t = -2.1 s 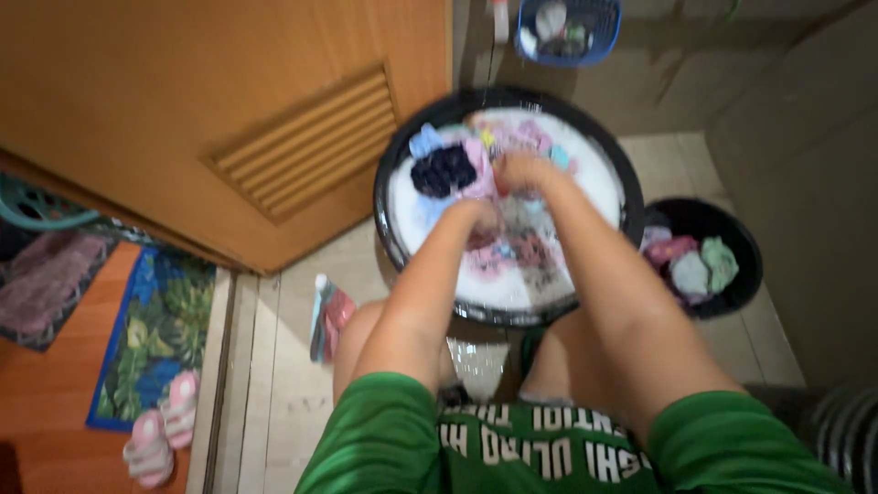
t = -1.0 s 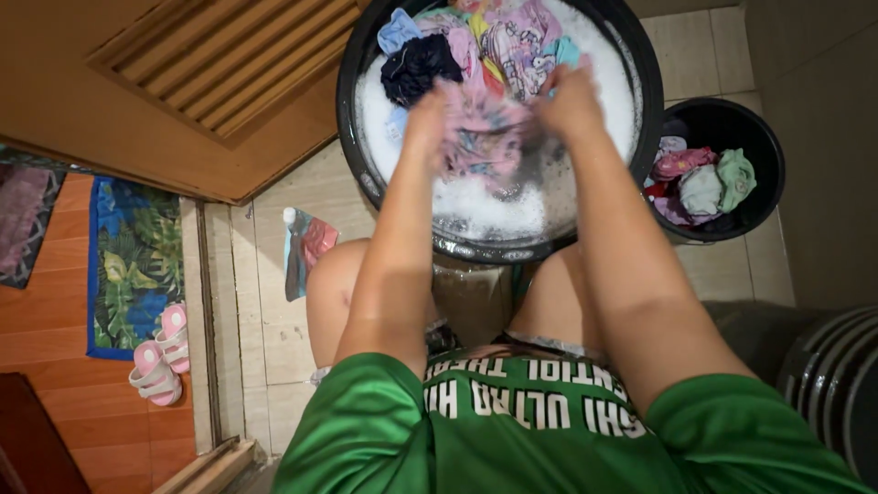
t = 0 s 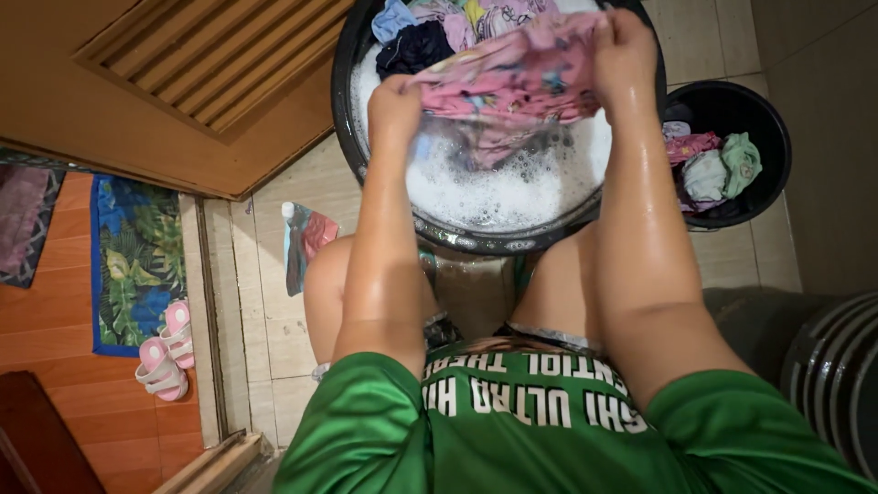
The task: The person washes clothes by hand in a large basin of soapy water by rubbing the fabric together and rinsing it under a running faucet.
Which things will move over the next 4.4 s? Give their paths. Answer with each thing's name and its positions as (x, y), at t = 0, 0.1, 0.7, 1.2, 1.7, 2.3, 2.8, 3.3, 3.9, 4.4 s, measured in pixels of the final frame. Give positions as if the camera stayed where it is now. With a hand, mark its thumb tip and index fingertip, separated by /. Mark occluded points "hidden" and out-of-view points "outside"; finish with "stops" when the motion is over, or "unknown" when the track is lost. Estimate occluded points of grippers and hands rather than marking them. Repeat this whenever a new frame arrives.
pink patterned garment: (508, 85) (490, 111) (471, 129) (464, 78) (471, 110) (500, 129) (493, 116) (499, 56) (501, 104) (489, 109)
left hand: (417, 86)/(418, 81) (409, 99)/(408, 82) (485, 183)/(480, 164) (409, 19)/(436, 18) (483, 102)/(502, 106) (472, 161)/(463, 147) (481, 42)/(492, 48) (443, 80)/(484, 63) (491, 78)/(489, 83) (487, 84)/(483, 70)
right hand: (601, 22)/(593, 26) (565, 73)/(574, 57) (483, 118)/(477, 108) (495, 93)/(498, 74) (455, 119)/(460, 119) (481, 166)/(505, 120) (494, 127)/(492, 106) (510, 59)/(528, 13) (507, 51)/(487, 72) (509, 60)/(481, 78)

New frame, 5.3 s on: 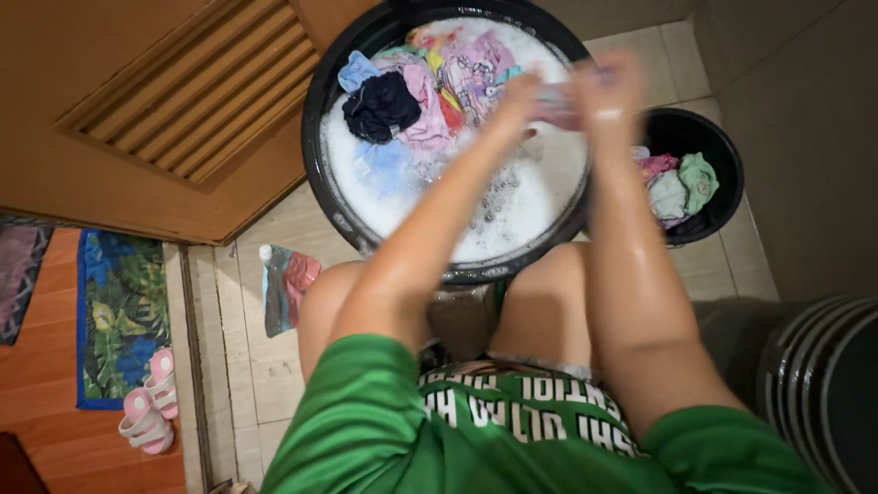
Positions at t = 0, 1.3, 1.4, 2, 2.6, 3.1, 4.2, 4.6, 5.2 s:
pink patterned garment: (558, 103) (627, 179) stops
light blue garment: (384, 165) (435, 217) (419, 183) (470, 180) (453, 177) (421, 167) (439, 162) (452, 204) (435, 160)
dark navy garment: (380, 107) (407, 149) (385, 132) (349, 146) stops
left hand: (539, 90)/(543, 93) (451, 175)/(439, 170) (430, 141)/(414, 148) (467, 184)/(470, 159) (476, 187)/(470, 147) (448, 121)/(443, 114) (418, 144)/(418, 131) (445, 226)/(448, 191) (379, 96)/(395, 83)
right hand: (568, 87)/(584, 76) (465, 200)/(456, 195) (455, 164)/(448, 163) (481, 151)/(502, 111) (465, 157)/(456, 150) (486, 128)/(487, 122) (507, 170)/(489, 115) (484, 200)/(468, 163) (538, 89)/(511, 67)

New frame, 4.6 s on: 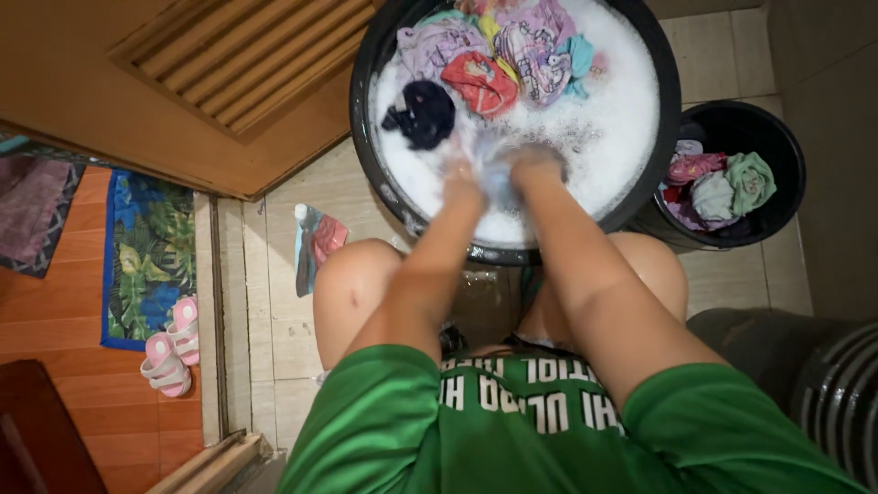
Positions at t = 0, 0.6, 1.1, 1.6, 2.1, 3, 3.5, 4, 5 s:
light blue garment: (499, 181) (507, 120) (506, 113) (504, 189) (534, 24) (486, 106) (501, 117) hidden hidden
left hand: (477, 206)/(483, 170) (434, 62)/(452, 50) (479, 104)/(469, 85) (482, 172)/(479, 162) (547, 78)/outside (452, 70)/(476, 60) (479, 82)/(495, 82) (507, 174)/(510, 172) (565, 136)/(566, 130)
right hand: (521, 183)/(509, 144) (599, 69)/(573, 42) (532, 135)/(533, 85) (526, 182)/(518, 165) (559, 4)/outside (521, 75)/(486, 93) (505, 82)/(522, 93) (441, 217)/(426, 202) (655, 132)/(675, 114)

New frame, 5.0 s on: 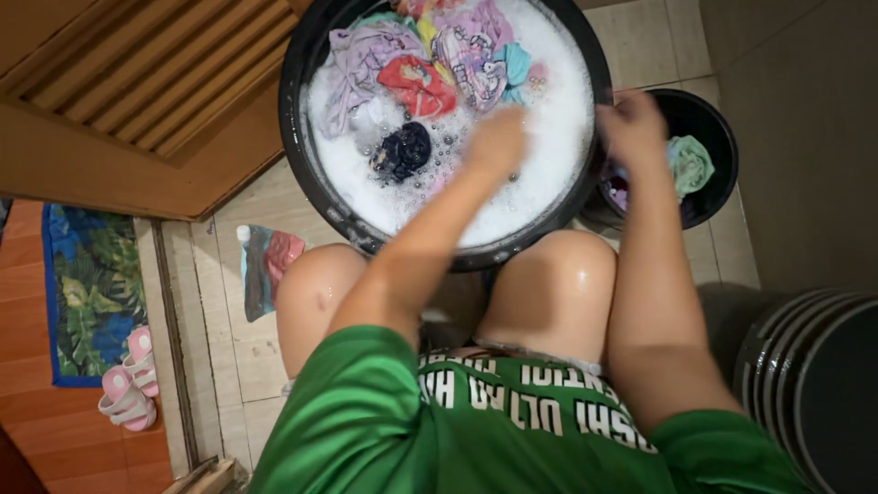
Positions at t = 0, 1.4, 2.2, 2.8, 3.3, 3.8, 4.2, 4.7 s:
plain light pink garment: hidden (466, 119) (451, 162) (435, 120) (455, 134) (475, 127) (477, 114) (454, 113)
left hand: (514, 130)/(514, 124) (400, 102)/(396, 90) (456, 143)/(436, 91) (386, 93)/(419, 91) (443, 104)/(448, 109) (458, 114)/(462, 104) (464, 121)/(460, 130) (409, 79)/(422, 73)
right hand: (598, 120)/(615, 102) (534, 100)/(532, 90) (456, 115)/(450, 101) (424, 134)/(430, 121) (468, 83)/(483, 90) (461, 90)/(456, 65) (488, 103)/(478, 67) (484, 135)/(488, 119)

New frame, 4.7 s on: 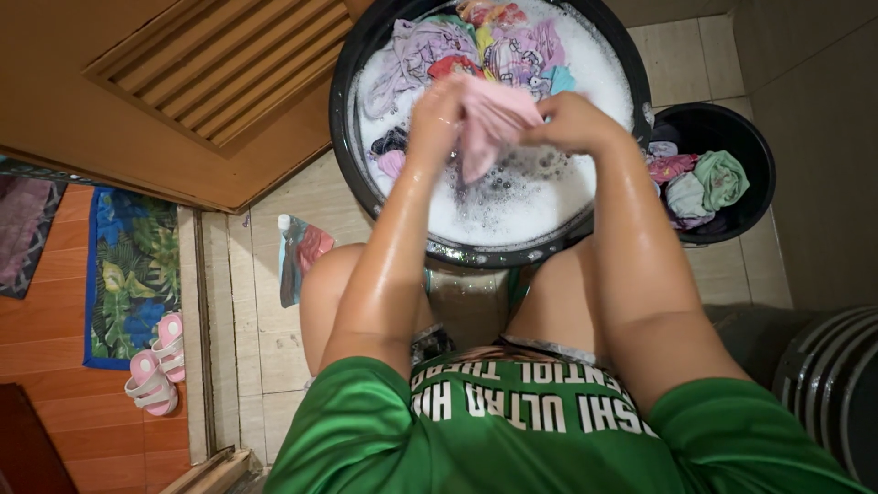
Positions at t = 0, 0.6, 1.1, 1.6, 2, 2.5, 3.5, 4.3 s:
plain light pink garment: (491, 118) (473, 128) (450, 145) (467, 133) (496, 157) (491, 140) (483, 150) (470, 85)
left hand: (451, 85)/(463, 80) (485, 122)/(497, 137) (470, 158)/(465, 144) (456, 93)/(459, 85) (481, 130)/(491, 114) (501, 116)/(510, 114) (478, 137)/(474, 147) (405, 51)/(435, 66)
right hand: (520, 141)/(523, 125) (480, 108)/(491, 118) (476, 171)/(468, 150) (494, 139)/(487, 124) (517, 108)/(515, 86) (509, 86)/(510, 90) (510, 144)/(520, 129) (504, 90)/(506, 70)

